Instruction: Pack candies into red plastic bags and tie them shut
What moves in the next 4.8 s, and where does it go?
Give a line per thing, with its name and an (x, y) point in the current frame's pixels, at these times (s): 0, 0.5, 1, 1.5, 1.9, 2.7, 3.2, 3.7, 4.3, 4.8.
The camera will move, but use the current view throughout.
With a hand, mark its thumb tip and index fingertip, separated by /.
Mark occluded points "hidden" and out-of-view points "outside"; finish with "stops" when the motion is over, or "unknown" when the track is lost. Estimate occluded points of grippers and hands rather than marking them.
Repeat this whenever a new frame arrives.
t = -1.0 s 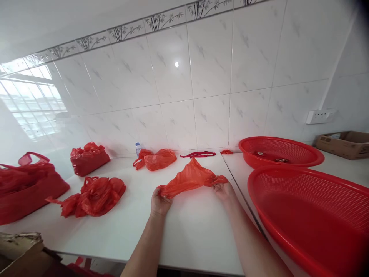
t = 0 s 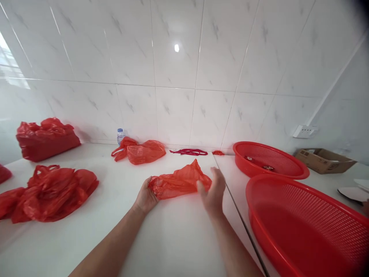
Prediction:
red plastic bag: (181, 182) (179, 192) (187, 197) (187, 191) (185, 193) (187, 191) (190, 197) (185, 194) (185, 194) (183, 193)
left hand: (154, 179)/(156, 182) (145, 175)/(151, 177) (162, 187)/(162, 186) (167, 184)/(171, 178) (172, 185)/(176, 179) (170, 189)/(179, 180) (179, 216)/(188, 197) (179, 193)/(186, 190) (181, 201)/(183, 192) (177, 195)/(181, 192)
right hand: (198, 183)/(210, 170) (202, 186)/(199, 185) (205, 181)/(197, 185) (212, 177)/(215, 173) (194, 191)/(193, 184) (199, 187)/(197, 183) (192, 181)/(198, 170) (195, 178)/(194, 180) (194, 184)/(191, 180) (222, 229)/(218, 226)

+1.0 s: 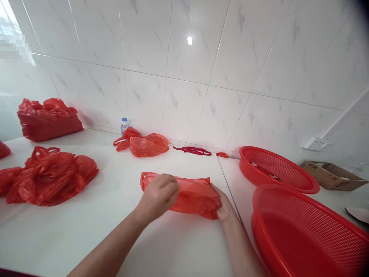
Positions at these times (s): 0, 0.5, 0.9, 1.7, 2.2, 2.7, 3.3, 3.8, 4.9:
left hand: (166, 185)/(166, 184) (170, 181)/(175, 175) (175, 183)/(180, 177) (172, 186)/(182, 178) (180, 216)/(190, 197) (182, 192)/(190, 190) (182, 201)/(185, 191) (179, 194)/(184, 191) (164, 175)/(166, 169)
right hand: (209, 183)/(201, 186) (218, 180)/(220, 176) (197, 192)/(197, 184) (203, 188)/(201, 183) (195, 180)/(202, 170) (199, 178)/(197, 179) (198, 184)/(194, 180) (227, 237)/(221, 232) (270, 175)/(268, 177)

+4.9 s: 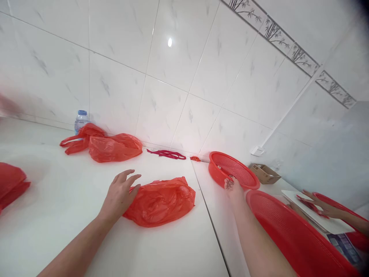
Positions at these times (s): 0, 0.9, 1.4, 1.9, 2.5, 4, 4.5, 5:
red plastic colander basket: (233, 172) (233, 172) (233, 172) (233, 172) (216, 168) (278, 247) stops
handful of wrapped candies: (234, 178) (234, 178) (234, 178) (234, 178) (234, 178) hidden (252, 229) (253, 219)

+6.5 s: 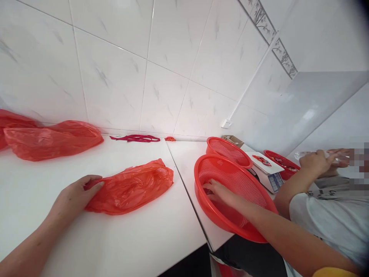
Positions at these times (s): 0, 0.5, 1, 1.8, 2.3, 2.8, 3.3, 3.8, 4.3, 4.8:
red plastic bag: (131, 188) (137, 188) (134, 190) (127, 188) (132, 183) (133, 176) (132, 175) (133, 175) (130, 178) (124, 179)
handful of wrapped candies: (208, 191) hidden hidden (133, 183) (133, 183) (132, 180) (129, 177) (126, 178) hidden hidden
left hand: (103, 182)/(101, 179) (102, 182)/(102, 180) (98, 180)/(99, 178) (92, 177)/(91, 175) (98, 179)/(92, 167) (84, 176)/(83, 165) (63, 173)/(62, 164) (97, 190)/(100, 172) (81, 173)/(84, 169) (74, 171)/(75, 168)

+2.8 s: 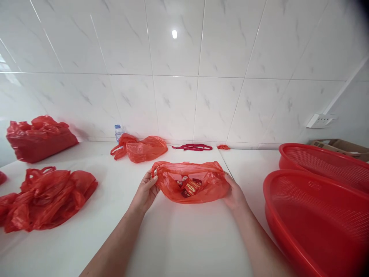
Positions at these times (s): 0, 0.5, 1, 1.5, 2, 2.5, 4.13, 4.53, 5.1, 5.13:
red plastic bag: (190, 183) (189, 182) (191, 182) (188, 185) (184, 185) (184, 186) (186, 195) (187, 199) (175, 213) (176, 213)
left hand: (158, 177)/(158, 168) (148, 173)/(148, 166) (166, 190)/(167, 175) (157, 174)/(158, 171) (153, 172)/(154, 170) (152, 176)/(162, 168) (155, 174)/(157, 178) (160, 177)/(161, 178) (171, 189)/(171, 189) (171, 189)/(171, 189)
right hand: (225, 174)/(222, 172) (228, 175)/(229, 173) (225, 177)/(227, 172) (234, 173)/(235, 169) (233, 173)/(233, 170) (238, 173)/(240, 168) (240, 167)/(238, 167) (228, 172)/(229, 172) (173, 187)/(164, 177) (174, 184)/(166, 178)

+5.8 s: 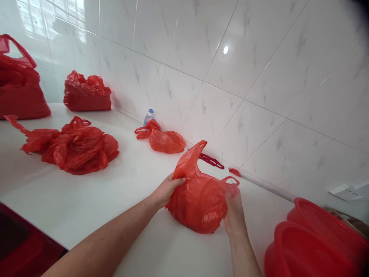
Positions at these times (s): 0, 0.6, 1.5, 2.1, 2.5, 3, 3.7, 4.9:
red plastic bag: (199, 199) (199, 203) (196, 219) (199, 221) (197, 219) (197, 220) (200, 219) (197, 202)
left hand: (187, 179)/(189, 177) (186, 184)/(192, 180) (197, 195)/(197, 190) (195, 195)/(196, 198) (195, 191)/(192, 194) (197, 200)/(195, 201) (198, 202)/(199, 204) (196, 207)/(194, 173)
right hand: (232, 191)/(226, 183) (227, 190)/(226, 189) (204, 195)/(198, 199) (209, 191)/(204, 199) (207, 200)/(204, 193) (207, 198)/(203, 197) (211, 199)/(209, 189) (206, 198)/(204, 191)

